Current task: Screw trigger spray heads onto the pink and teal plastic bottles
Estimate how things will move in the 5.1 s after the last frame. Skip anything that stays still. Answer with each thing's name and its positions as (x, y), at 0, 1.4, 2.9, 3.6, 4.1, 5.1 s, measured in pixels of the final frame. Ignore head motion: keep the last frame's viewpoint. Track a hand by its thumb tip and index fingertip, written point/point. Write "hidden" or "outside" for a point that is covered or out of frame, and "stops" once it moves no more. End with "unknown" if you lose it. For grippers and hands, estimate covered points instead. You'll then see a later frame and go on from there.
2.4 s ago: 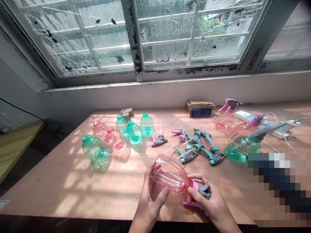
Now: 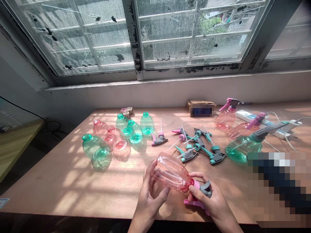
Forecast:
pink translucent plastic bottle: (173, 172) (172, 175) (172, 172) (171, 171) (169, 171) (165, 180)
left hand: (167, 184)/(156, 162) (172, 194)/(157, 164) (169, 186)/(157, 160) (165, 179)/(157, 160) (169, 179)/(154, 160) (159, 181)/(149, 162)
right hand: (189, 184)/(188, 177) (190, 183)/(188, 178) (190, 182)/(188, 176) (190, 184)/(189, 170) (187, 187)/(186, 181) (185, 199)/(184, 185)

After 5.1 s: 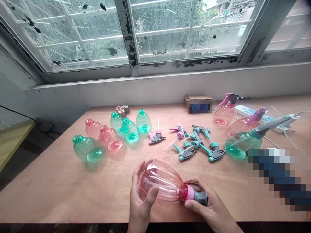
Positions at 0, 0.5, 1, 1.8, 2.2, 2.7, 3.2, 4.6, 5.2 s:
pink translucent plastic bottle: (162, 181) (168, 188) (221, 126) (223, 122) (223, 125) stops
pink and grey trigger spray head: (198, 196) (203, 190) (290, 129) (234, 105) (242, 108) stops
teal translucent plastic bottle: (88, 150) (88, 150) (88, 150) (88, 150) (88, 150) (88, 150) (110, 182) (155, 168) (174, 172)
teal and grey trigger spray head: (216, 153) (216, 153) (216, 153) (216, 153) (216, 153) (216, 153) (223, 173) (224, 176) (207, 180)
left hand: (155, 185)/(145, 163) (167, 203)/(145, 167) (169, 194)/(160, 165) (168, 186)/(167, 169) (155, 181)/(159, 176) (93, 142)/(56, 137) (125, 176)/(105, 169) (160, 175)/(142, 162) (179, 185)/(169, 164)
right hand: (184, 202)/(182, 186) (194, 191)/(194, 177) (265, 124)/(266, 123) (225, 107)/(231, 107) (229, 107)/(239, 98) (215, 163)/(214, 149) (222, 169)/(223, 162) (225, 173)/(224, 165) (202, 182)/(203, 174)

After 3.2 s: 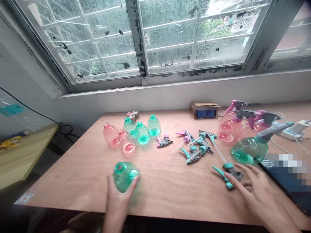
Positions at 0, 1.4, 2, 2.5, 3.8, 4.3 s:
teal translucent plastic bottle: (126, 177) (165, 167) (182, 172) (180, 174) (182, 172) (185, 169)
teal and grey trigger spray head: (231, 175) (231, 176) (215, 180) (214, 185) (215, 187) (219, 185)
left hand: (139, 172)/(122, 165) (170, 173)/(154, 160) (188, 183)/(178, 163) (175, 173)/(165, 160) (176, 173)/(164, 161) (178, 175)/(169, 161)
right hand: (229, 172)/(232, 166) (232, 174)/(232, 167) (210, 182)/(211, 176) (202, 188)/(203, 181) (201, 187)/(200, 181) (206, 182)/(204, 178)

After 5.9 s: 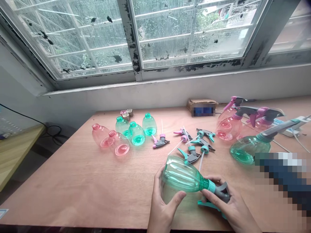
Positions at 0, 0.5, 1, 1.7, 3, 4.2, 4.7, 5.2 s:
right hand: (204, 189)/(202, 182) (205, 189)/(204, 183) (207, 189)/(204, 185) (208, 186)/(205, 183) (208, 186)/(208, 179) (206, 187)/(205, 182) stops

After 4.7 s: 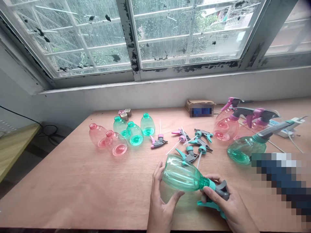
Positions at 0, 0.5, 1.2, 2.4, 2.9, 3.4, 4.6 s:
right hand: (205, 185)/(204, 181) (205, 188)/(202, 182) (205, 186)/(203, 181) (205, 187)/(202, 181) (204, 189)/(202, 183) (202, 191)/(201, 183) (204, 188)/(202, 182)

